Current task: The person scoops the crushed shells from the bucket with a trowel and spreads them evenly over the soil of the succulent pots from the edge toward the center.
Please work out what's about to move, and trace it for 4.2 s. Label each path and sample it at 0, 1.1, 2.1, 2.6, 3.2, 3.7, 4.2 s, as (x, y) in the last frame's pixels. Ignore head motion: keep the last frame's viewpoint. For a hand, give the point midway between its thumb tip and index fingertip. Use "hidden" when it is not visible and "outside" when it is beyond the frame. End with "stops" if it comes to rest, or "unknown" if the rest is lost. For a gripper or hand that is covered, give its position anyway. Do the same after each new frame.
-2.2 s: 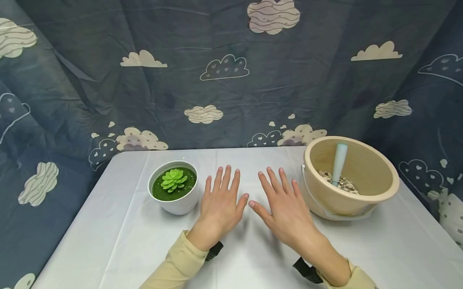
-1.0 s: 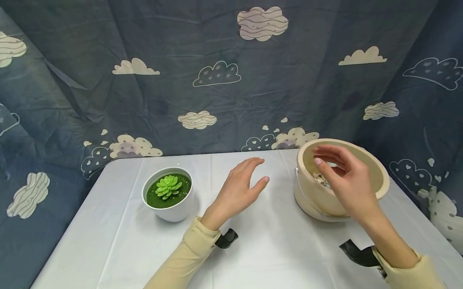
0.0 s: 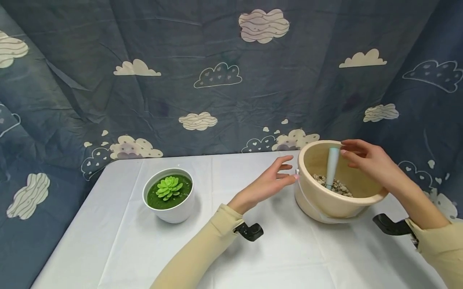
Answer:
light blue trowel: (331, 174) (334, 174) (342, 160) (338, 162) (332, 172) (336, 172) (340, 169)
left hand: (302, 165) (318, 165) stops
right hand: (345, 148) (340, 153) (360, 142) (356, 147) (342, 156) (350, 152) (360, 147)

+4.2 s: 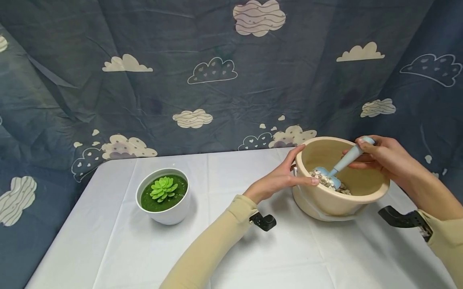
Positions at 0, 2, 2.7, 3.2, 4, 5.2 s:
light blue trowel: (339, 166) hidden (355, 157) (338, 155) (301, 149) (249, 162)
left hand: (316, 161) (313, 162) (296, 174) (283, 178) (261, 194) (191, 225)

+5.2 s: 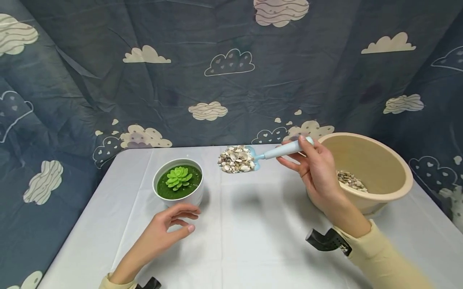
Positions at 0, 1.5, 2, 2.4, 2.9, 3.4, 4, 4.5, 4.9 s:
light blue trowel: (264, 156) (230, 166) (230, 164) (228, 162) (227, 160) stops
left hand: (204, 216) (166, 182) (175, 178) stops
right hand: (303, 139) (263, 153) (261, 150) (258, 147) (256, 146) stops

